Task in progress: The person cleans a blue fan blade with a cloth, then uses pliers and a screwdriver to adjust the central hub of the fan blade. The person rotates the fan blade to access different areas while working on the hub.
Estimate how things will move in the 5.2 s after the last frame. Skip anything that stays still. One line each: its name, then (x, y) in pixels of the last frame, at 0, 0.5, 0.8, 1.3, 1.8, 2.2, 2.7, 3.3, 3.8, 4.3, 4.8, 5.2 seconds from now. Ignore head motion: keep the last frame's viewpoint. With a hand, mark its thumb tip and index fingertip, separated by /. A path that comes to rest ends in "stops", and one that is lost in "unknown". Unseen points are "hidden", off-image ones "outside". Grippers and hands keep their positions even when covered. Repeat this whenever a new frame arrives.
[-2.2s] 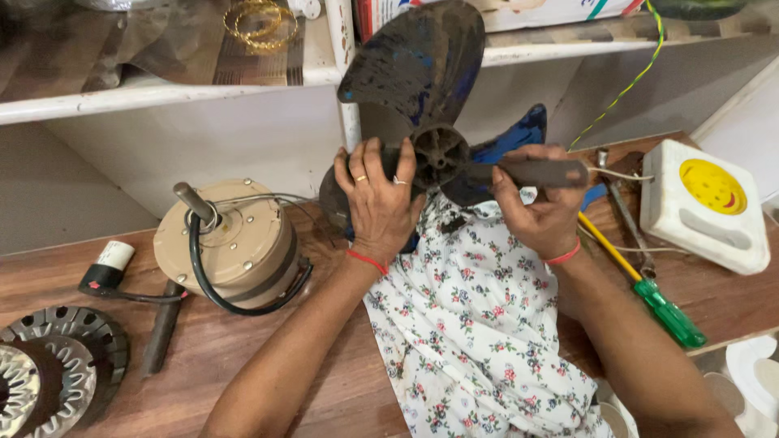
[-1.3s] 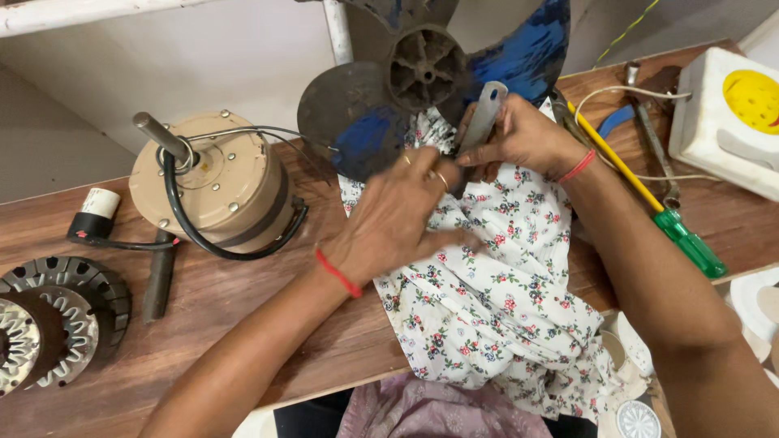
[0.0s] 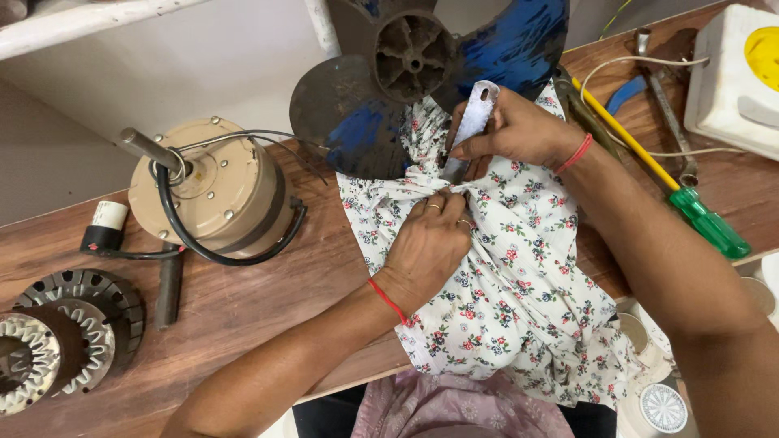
white floral cloth: (487, 280) (484, 279) (488, 279) (490, 277) (481, 283) (481, 285) (474, 293) (483, 284) (477, 288) (486, 256) (495, 253) (499, 256)
flat metal scraper: (470, 128) (510, 105) (477, 119) (473, 124) (545, 128) stops
left hand: (453, 233)/(452, 222) (450, 234)/(451, 225) (418, 186)/(427, 164) (468, 203)/(462, 202) (353, 142)/(442, 115) (372, 154)/(443, 120) (379, 156)/(455, 138) (361, 159)/(448, 124) (431, 152)/(428, 114) (514, 344)/(486, 271) (510, 396)/(480, 330) (511, 395)/(480, 339)
right hand: (456, 156)/(455, 148) (491, 132)/(489, 117) (469, 150)/(470, 139) (482, 147)/(495, 134) (501, 198)/(522, 213) (404, 246)/(409, 210) (435, 145)/(435, 134) (493, 117)/(486, 114) (439, 160)/(440, 145) (437, 147)/(445, 141) stops

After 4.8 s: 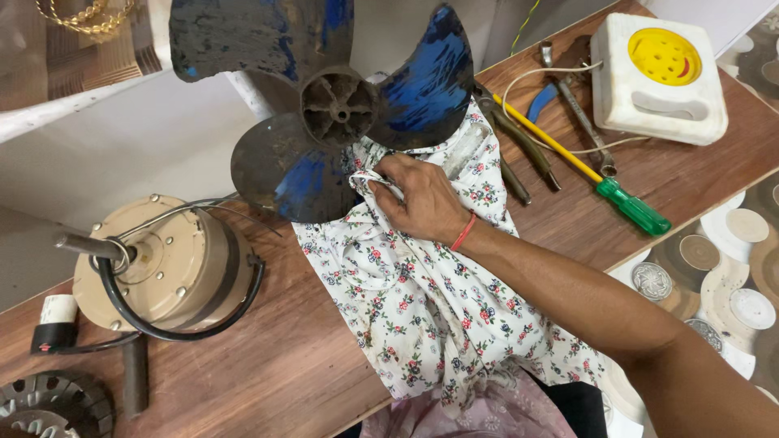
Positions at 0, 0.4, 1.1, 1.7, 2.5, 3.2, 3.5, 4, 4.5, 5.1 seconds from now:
blue three-bladed fan blade: (337, 107) (337, 107) (329, 99) (341, 112) (355, 101) (347, 106) (345, 107) (338, 109) (351, 111) (345, 109)
white floral cloth: (432, 280) (435, 283) (418, 294) stops
flat metal scraper: (463, 148) (463, 148) (460, 132) (459, 147) (454, 146) (454, 159) stops
left hand: (466, 412)/(426, 357) (469, 410)/(429, 365) (354, 142)/(267, 79) (352, 150)/(293, 101) (369, 145)/(309, 98) (348, 156)/(306, 94) (344, 154)/(297, 94) (363, 175)/(321, 132) (369, 183)/(319, 138) (364, 178)/(318, 135)
right hand: (376, 187)/(383, 178) (374, 186)/(381, 178) (431, 154)/(467, 130) (429, 168)/(470, 138) (427, 172)/(472, 126) (499, 133)/(516, 125) (526, 128)/(536, 120) (519, 138)/(522, 120) (534, 118)/(551, 114) (512, 108)/(512, 111)

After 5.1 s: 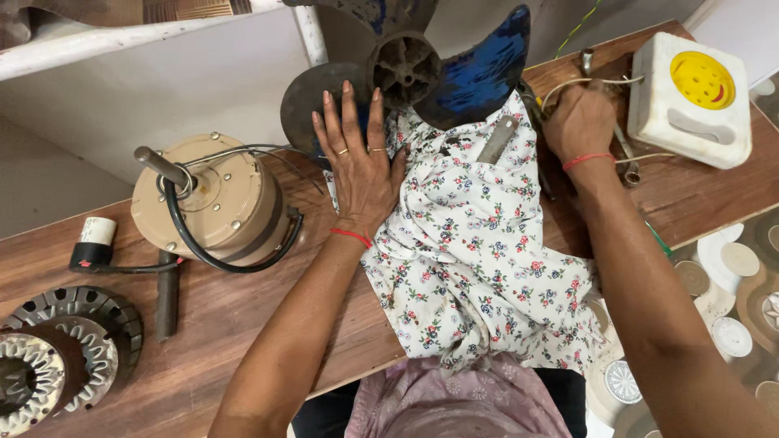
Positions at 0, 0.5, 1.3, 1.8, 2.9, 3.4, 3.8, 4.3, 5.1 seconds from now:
blue-handled pliers: (595, 85) (593, 73) (618, 78) (459, 102) (433, 85) (476, 47) (487, 44) (460, 68) (462, 69)
left hand: (408, 144)/(375, 91) (403, 144)/(371, 89) (403, 139)/(376, 90) (429, 163)/(389, 112) (403, 141)/(406, 167) (385, 119)/(272, 57) (342, 127)/(323, 105) (362, 131)/(340, 103) (365, 128)/(346, 104)
right hand: (559, 98)/(557, 101) (568, 94)/(595, 81) (677, 56)/(676, 49) (534, 67)/(527, 71) (476, 85)/(477, 61) (496, 86)/(503, 88) (494, 84)/(501, 88) (467, 103)/(475, 95) (472, 101)/(483, 98)

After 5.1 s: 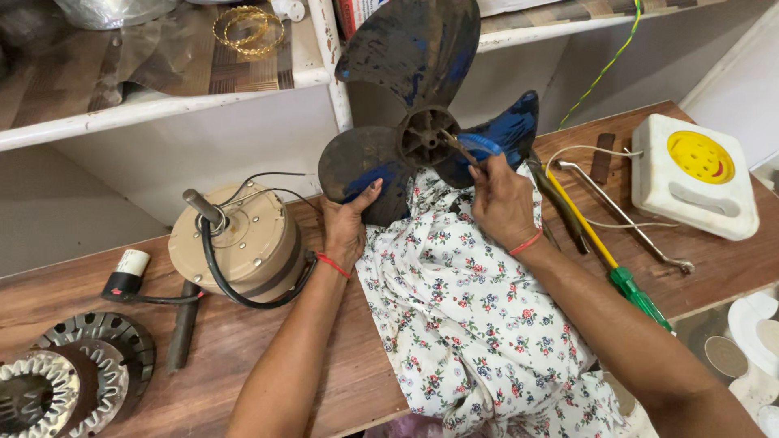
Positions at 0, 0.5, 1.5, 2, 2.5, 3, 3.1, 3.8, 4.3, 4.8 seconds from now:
blue three-bladed fan blade: (428, 136) (432, 139) (439, 133) (440, 133) (439, 132) (445, 125) (443, 126) stops
blue-handled pliers: (466, 146) (487, 140) (473, 125) (464, 136) (471, 122) (452, 106) (439, 118) (436, 133) (434, 119) (439, 133)
left hand: (380, 187)/(365, 165) (380, 187)/(363, 165) (395, 195)/(381, 176) stops
right hand: (477, 170)/(486, 168) (493, 163)/(501, 163) (485, 165)/(497, 170) (485, 166)/(493, 169) (485, 158)/(495, 163) (486, 134)/(495, 138) (482, 143)/(490, 144) (468, 163)/(472, 156) (464, 164)/(469, 162) (480, 162)/(483, 154)

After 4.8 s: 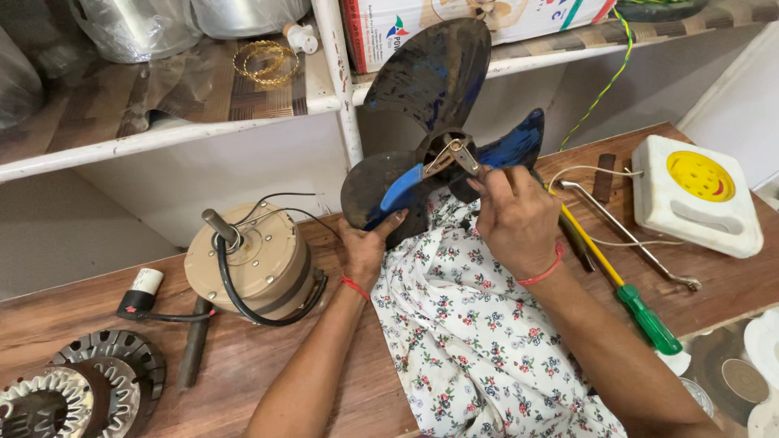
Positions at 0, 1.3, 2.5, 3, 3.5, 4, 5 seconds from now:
blue three-bladed fan blade: (446, 156) (442, 156) (442, 149) (447, 152) (450, 153) (450, 154) (496, 158)
blue-handled pliers: (446, 158) (415, 164) (422, 153) (426, 155) (433, 148) (446, 134) (559, 260)
left hand: (403, 215)/(392, 201) (389, 216)/(357, 206) (400, 211)/(391, 196) (403, 212)/(392, 196) (405, 212)/(394, 195) (405, 211)/(394, 197) (400, 244)/(403, 230)
right hand: (485, 185)/(487, 177) (467, 185)/(461, 169) (483, 165)/(485, 163) (470, 174)/(474, 169) (474, 170)/(479, 169) (482, 153)/(493, 160) (592, 145)/(597, 144)

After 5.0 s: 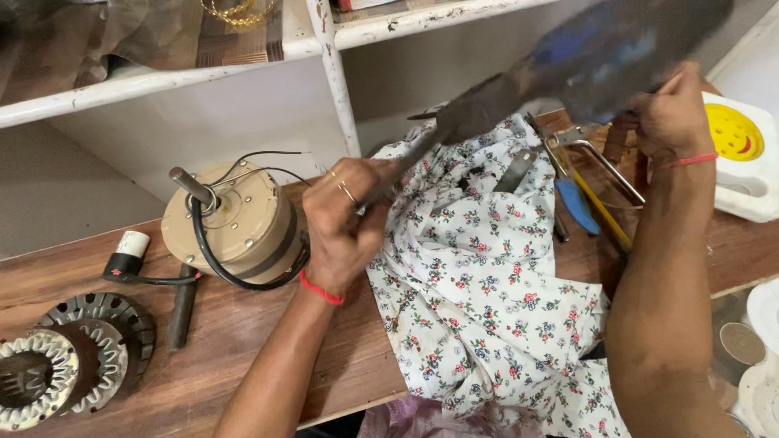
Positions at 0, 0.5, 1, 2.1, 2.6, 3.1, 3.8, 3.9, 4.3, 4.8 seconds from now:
blue three-bladed fan blade: (493, 103) (464, 152) (474, 154) (477, 147) (470, 126) (463, 123) (443, 112) (441, 114) (422, 121) (414, 115)
left hand: (381, 200)/(384, 184) (408, 257)/(409, 226) (405, 255)/(418, 226) (428, 257)/(422, 265) (380, 204)/(409, 169) (370, 226)/(377, 145) (437, 171)/(354, 94) (435, 166)/(359, 102) (422, 157)/(382, 120) (423, 153)/(376, 119)
right hand: (605, 89)/(611, 88) (605, 81)/(606, 80) (600, 79)/(607, 81) (514, 161)/(524, 92) (509, 138)/(537, 101) (504, 127)/(544, 99) (481, 103)/(531, 70) (481, 102)/(531, 69) (544, 69)/(561, 50) (552, 154)/(567, 145)

